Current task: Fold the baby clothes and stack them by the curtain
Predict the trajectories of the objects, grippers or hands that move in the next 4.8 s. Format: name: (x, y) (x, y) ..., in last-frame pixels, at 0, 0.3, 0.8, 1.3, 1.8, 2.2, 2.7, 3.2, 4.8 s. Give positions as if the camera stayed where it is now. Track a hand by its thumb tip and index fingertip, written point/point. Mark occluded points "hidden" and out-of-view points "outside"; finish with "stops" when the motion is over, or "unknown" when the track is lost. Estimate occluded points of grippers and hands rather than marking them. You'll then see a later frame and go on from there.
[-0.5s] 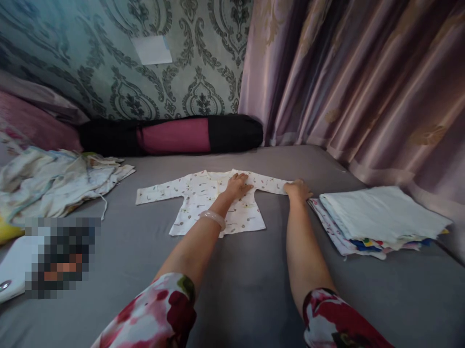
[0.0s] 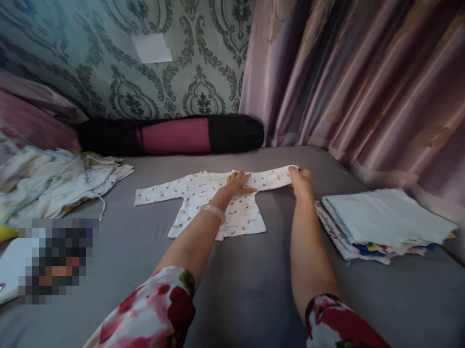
left hand: (255, 191)/(250, 177) (256, 192)/(251, 176) (229, 193)/(226, 182) (214, 205)/(212, 194) (214, 205)/(214, 198) (212, 204)/(211, 194) (205, 202)/(209, 193) (214, 200)/(213, 191) (205, 202)/(204, 195)

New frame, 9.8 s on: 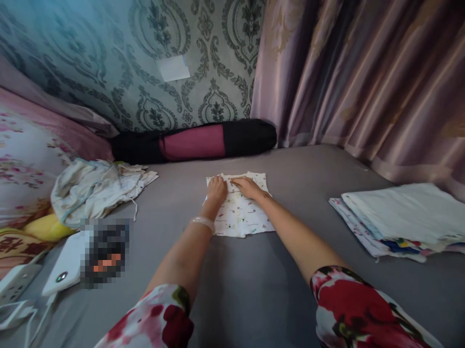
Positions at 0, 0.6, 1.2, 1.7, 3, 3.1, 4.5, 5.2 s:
white patterned baby shirt: (238, 204) (238, 204) (238, 204) (239, 202) (237, 204) (238, 204) (237, 190) (237, 185)
left hand: (225, 182)/(223, 181) (230, 184)/(220, 177) (225, 179)/(218, 175) (207, 197)/(205, 202) (207, 206)/(202, 207) (206, 212)/(201, 206) (209, 190)/(213, 189) (208, 180)/(207, 181)
right hand: (234, 183)/(229, 182) (238, 182)/(247, 173) (245, 174)/(248, 171) (264, 194)/(267, 193) (270, 204)/(271, 197) (271, 209)/(271, 200) (264, 182)/(262, 179) (266, 176)/(266, 174)

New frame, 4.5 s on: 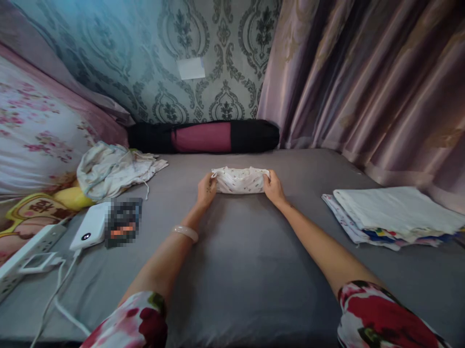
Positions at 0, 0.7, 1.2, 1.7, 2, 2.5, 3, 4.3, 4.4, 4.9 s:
left hand: (215, 178)/(218, 178) (213, 172)/(212, 172) (213, 173)/(213, 169) (233, 173)/(235, 171) (234, 174)/(235, 173) (235, 177)/(232, 171) (232, 178)/(223, 170) (229, 179)/(224, 173) (229, 179)/(225, 172) (231, 181)/(230, 174)
right hand: (265, 175)/(263, 172) (266, 171)/(267, 170) (267, 172)/(268, 171) (240, 173)/(237, 169) (237, 176)/(234, 170) (238, 178)/(237, 170) (247, 175)/(251, 169) (250, 175)/(257, 170) (250, 174)/(256, 169) (238, 176)/(240, 171)

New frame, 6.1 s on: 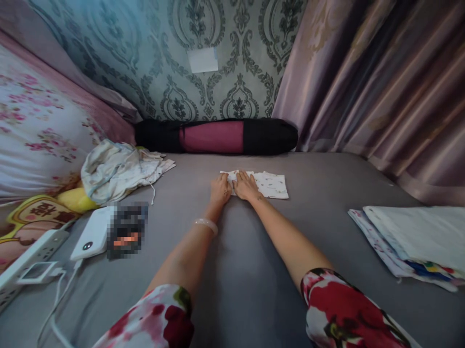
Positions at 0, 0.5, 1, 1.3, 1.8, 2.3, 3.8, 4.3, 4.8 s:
white patterned baby shirt: (254, 185) (254, 185) (254, 185) (254, 185) (254, 185) (254, 185) (255, 179) (257, 206) (255, 214)
left hand: (226, 182)/(230, 176) (213, 179)/(215, 171) (211, 173)/(216, 171) (219, 173)/(223, 171) (239, 184)/(238, 177) (243, 178)/(238, 179) (226, 168)/(226, 165) (219, 202)/(227, 198) (215, 226)/(228, 220)
right hand: (234, 180)/(236, 172) (228, 179)/(231, 172) (218, 180)/(219, 174) (230, 175)/(231, 169) (243, 180)/(243, 174) (261, 178)/(261, 172) (284, 170)/(280, 167) (294, 207)/(285, 205) (300, 229)/(285, 226)

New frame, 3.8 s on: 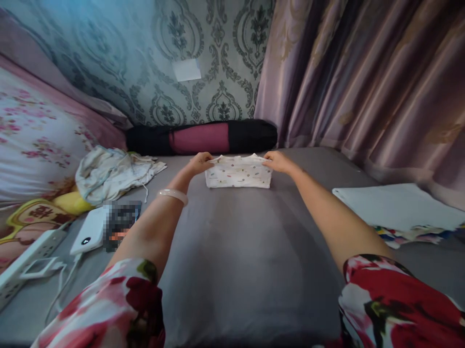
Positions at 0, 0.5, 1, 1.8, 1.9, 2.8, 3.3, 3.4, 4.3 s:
white patterned baby shirt: (238, 172) (240, 195) (239, 202) stops
left hand: (213, 165)/(213, 162) (207, 194)/(214, 190) (204, 215)/(216, 211) (240, 210)/(235, 193) (240, 210)/(235, 192) (233, 196)/(234, 188) (235, 198)/(236, 191) (234, 196)/(233, 189) (228, 197)/(225, 190)
right hand: (264, 163)/(261, 161) (272, 194)/(265, 193) (278, 212)/(267, 211) (239, 198)/(237, 189) (239, 199)/(237, 188) (239, 197)/(237, 187) (240, 198)/(238, 188) (242, 196)/(241, 187) (247, 196)/(249, 188)

